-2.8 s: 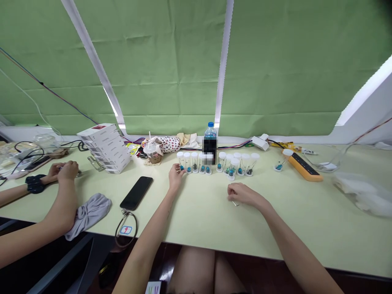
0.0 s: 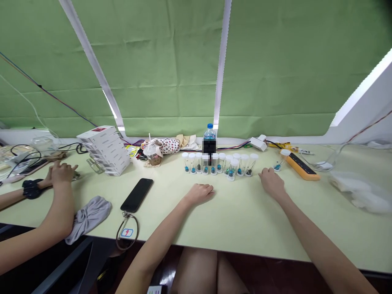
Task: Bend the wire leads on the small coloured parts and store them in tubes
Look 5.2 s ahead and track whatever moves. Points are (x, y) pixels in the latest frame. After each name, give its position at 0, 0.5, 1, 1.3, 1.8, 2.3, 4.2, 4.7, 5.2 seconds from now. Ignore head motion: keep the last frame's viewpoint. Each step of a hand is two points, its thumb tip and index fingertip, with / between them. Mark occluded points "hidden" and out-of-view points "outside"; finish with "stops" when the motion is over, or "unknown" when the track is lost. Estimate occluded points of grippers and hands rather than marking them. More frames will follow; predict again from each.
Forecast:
clear plastic tube with white base: (281, 161) (281, 161) (281, 161) (281, 161) (282, 160) (281, 161) (266, 168) stops
white tube cap: (285, 152) (285, 152) (285, 152) (285, 152) (286, 152) (285, 152) (271, 159) stops
blue part with wire leads: (277, 167) (277, 167) hidden hidden hidden (278, 166) (263, 173) stops
white-capped tube with blue part: (232, 169) (232, 170) (268, 161) (261, 165) (259, 167) stops
thin L-shaped metal key: (264, 178) (264, 178) (264, 178) (264, 178) (264, 178) (264, 178) (264, 178) (268, 181) (282, 186)
right hand: (261, 173)/(263, 173) (230, 166)/(237, 162) (271, 158)/(279, 152) (264, 162)/(267, 155) (280, 162)/(282, 156) (271, 165)/(280, 161) (290, 172)/(285, 171) (267, 182)/(266, 180) (288, 185)/(288, 186)

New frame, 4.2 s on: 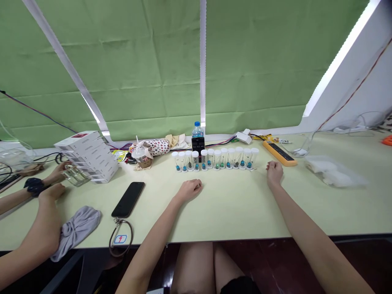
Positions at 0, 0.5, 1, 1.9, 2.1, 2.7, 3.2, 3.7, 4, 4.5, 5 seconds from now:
clear plastic tube with white base: (252, 160) (252, 160) (252, 160) (258, 170) (220, 187) (206, 210) (189, 204) (189, 201) (184, 194) (184, 193) (189, 185)
white tube cap: (255, 150) (255, 150) (255, 150) (261, 165) (229, 182) (212, 202) (211, 198) (210, 195) stops
blue part with wire leads: (249, 165) (249, 165) (249, 165) (255, 173) (214, 190) (201, 214) (192, 207) (194, 198) (187, 192) (187, 188) (190, 185)
thin L-shaped metal key: (253, 171) (253, 171) (266, 174) (278, 177) (281, 177) stops
left hand: (200, 187)/(201, 188) (200, 187)/(200, 188) (200, 187)/(200, 188) (200, 187)/(200, 188) (215, 198)/(208, 182) (202, 226)/(202, 216) (184, 198)/(191, 198) (188, 208)/(181, 191) (186, 211)/(178, 196) (186, 209)/(181, 197) (189, 207)/(181, 192)
right hand: (271, 161)/(267, 160) (253, 172)/(252, 171) (271, 172)/(271, 174) (257, 167)/(258, 163) (226, 183)/(227, 183) (210, 196)/(209, 202) (204, 194)/(202, 190) (194, 190)/(194, 188) (183, 197)/(177, 188) (184, 192)/(180, 181) (187, 187)/(184, 177)

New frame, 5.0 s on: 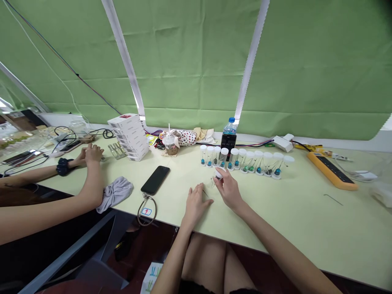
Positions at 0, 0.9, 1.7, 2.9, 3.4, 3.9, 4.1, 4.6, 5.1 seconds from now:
clear plastic tube with white base: (216, 178) (223, 174) (232, 173) (176, 155) (181, 157) stops
blue part with wire leads: (217, 179) (225, 175) (204, 188) (180, 192) (168, 190) (166, 191) (169, 184) (175, 171) (175, 171)
white tube cap: (203, 147) (203, 147) (203, 147) (203, 147) (203, 147) (203, 147) (203, 147) (203, 147) (206, 160)
blue part with wire leads: (203, 162) (203, 162) (203, 162) (203, 162) (203, 162) (203, 162) (203, 162) (203, 162) (201, 170)
left hand: (211, 200)/(205, 184) (207, 186)/(210, 187) (190, 184)/(191, 186) (182, 196)/(182, 191) (168, 193)/(169, 191) (167, 193)/(167, 192) (168, 186)/(169, 186) (175, 175)/(175, 173) (183, 180)/(182, 173)
right hand: (215, 180)/(213, 169) (229, 171)/(232, 163) (238, 168)/(243, 159) (179, 159)/(176, 161) (195, 191)/(191, 193) (175, 189)/(174, 187) (176, 183)/(175, 180) (185, 162)/(186, 163) (197, 156)/(198, 153)

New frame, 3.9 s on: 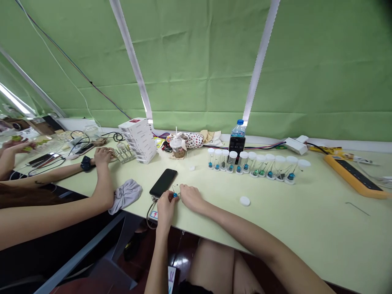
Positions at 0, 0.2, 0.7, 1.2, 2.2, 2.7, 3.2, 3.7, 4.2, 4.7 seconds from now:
blue part with wire leads: (175, 195) (177, 188) (183, 175) stops
clear plastic tube with white base: (211, 159) (211, 159) (211, 159) (210, 160) (203, 197) (220, 185) (215, 181) (225, 180) (240, 171) (229, 180)
white tube cap: (211, 150) (211, 150) (211, 150) (214, 164) (224, 205) hidden hidden hidden hidden hidden
blue part with wire leads: (210, 164) (210, 164) (210, 164) (209, 173) (205, 202) (213, 193) (221, 186) (228, 179) (216, 186) (198, 184)
left hand: (176, 197)/(175, 196) (177, 190)/(177, 190) (182, 179)/(183, 176) (192, 185)/(190, 177) (194, 180)/(203, 184) (201, 187)/(211, 185) (203, 186)/(209, 185) (217, 193)/(219, 198) (200, 195)/(199, 201) (193, 172)/(194, 176)
right hand: (184, 193)/(182, 192) (184, 187)/(183, 184) (194, 166)/(194, 167) (205, 160)/(207, 158) (218, 195)/(215, 196) (218, 187)/(220, 177) (214, 182)/(213, 172) (232, 169)/(230, 167) (252, 163)/(249, 162) (238, 170)/(236, 168)

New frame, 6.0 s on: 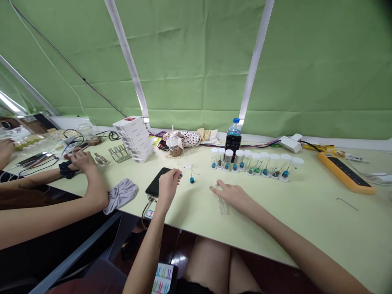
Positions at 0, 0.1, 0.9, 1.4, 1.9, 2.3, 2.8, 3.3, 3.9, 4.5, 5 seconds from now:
clear plastic tube with white base: (222, 203) (219, 195) (196, 159) hidden hidden hidden hidden hidden hidden hidden hidden
clear plastic tube with white base: (214, 159) (214, 159) (214, 159) (214, 159) (212, 164) (216, 193) (196, 203) (195, 203) (192, 200) (192, 198) (214, 188)
white tube cap: (214, 150) (214, 150) (214, 150) (214, 150) (217, 162) (219, 175) hidden hidden (206, 168) stops
blue part with wire leads: (214, 165) (214, 165) hidden hidden (211, 169) (205, 185) (194, 211) (194, 213) (192, 205) (195, 203) (223, 187)
left hand: (180, 173)/(183, 175) (185, 180)/(187, 184) (201, 187)/(203, 189) (197, 185)/(199, 185) (203, 183)/(205, 177) (227, 193)/(222, 192) (203, 198)/(202, 196) (203, 199)/(200, 197) (191, 189)/(196, 191) (190, 190)/(193, 186) (209, 194)/(200, 182)
right hand: (226, 191)/(213, 189) (228, 200)/(216, 201) (197, 156)/(198, 148) (198, 155)/(197, 147) (213, 160)/(211, 158) (216, 174)/(224, 182) (211, 166)/(207, 167) (211, 178)/(207, 168) (206, 190)/(204, 180) (204, 171)/(203, 169) (219, 188)/(219, 184)

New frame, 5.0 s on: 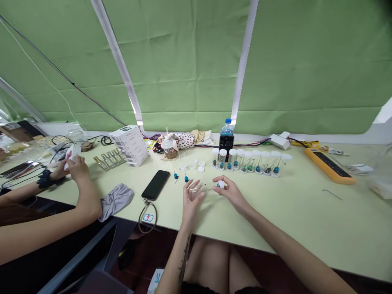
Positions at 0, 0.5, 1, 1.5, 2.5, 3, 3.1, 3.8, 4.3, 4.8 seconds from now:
clear plastic tube with white base: (209, 187) (215, 183) (214, 182) (216, 189) (223, 175) (229, 175) (228, 179) (210, 174) hidden hidden
blue part with wire leads: (218, 185) (222, 178) (223, 179) (221, 187) (213, 183) (204, 183) stops
left hand: (205, 193)/(196, 182) (202, 190)/(203, 189) (207, 192)/(207, 189) (208, 198)/(207, 198) (204, 194)/(204, 194) (203, 177)/(207, 178) (204, 176)/(208, 177) (202, 181)/(207, 177) (202, 185)/(206, 179) (201, 186)/(205, 184)
right hand: (214, 187)/(215, 183) (225, 176)/(221, 171) (225, 179)/(223, 171) (222, 190)/(220, 180) (232, 174)/(226, 168) (232, 177)/(231, 172) (234, 180)/(231, 176) (213, 172)/(213, 168) (209, 169)/(210, 170) (294, 197)/(304, 189)

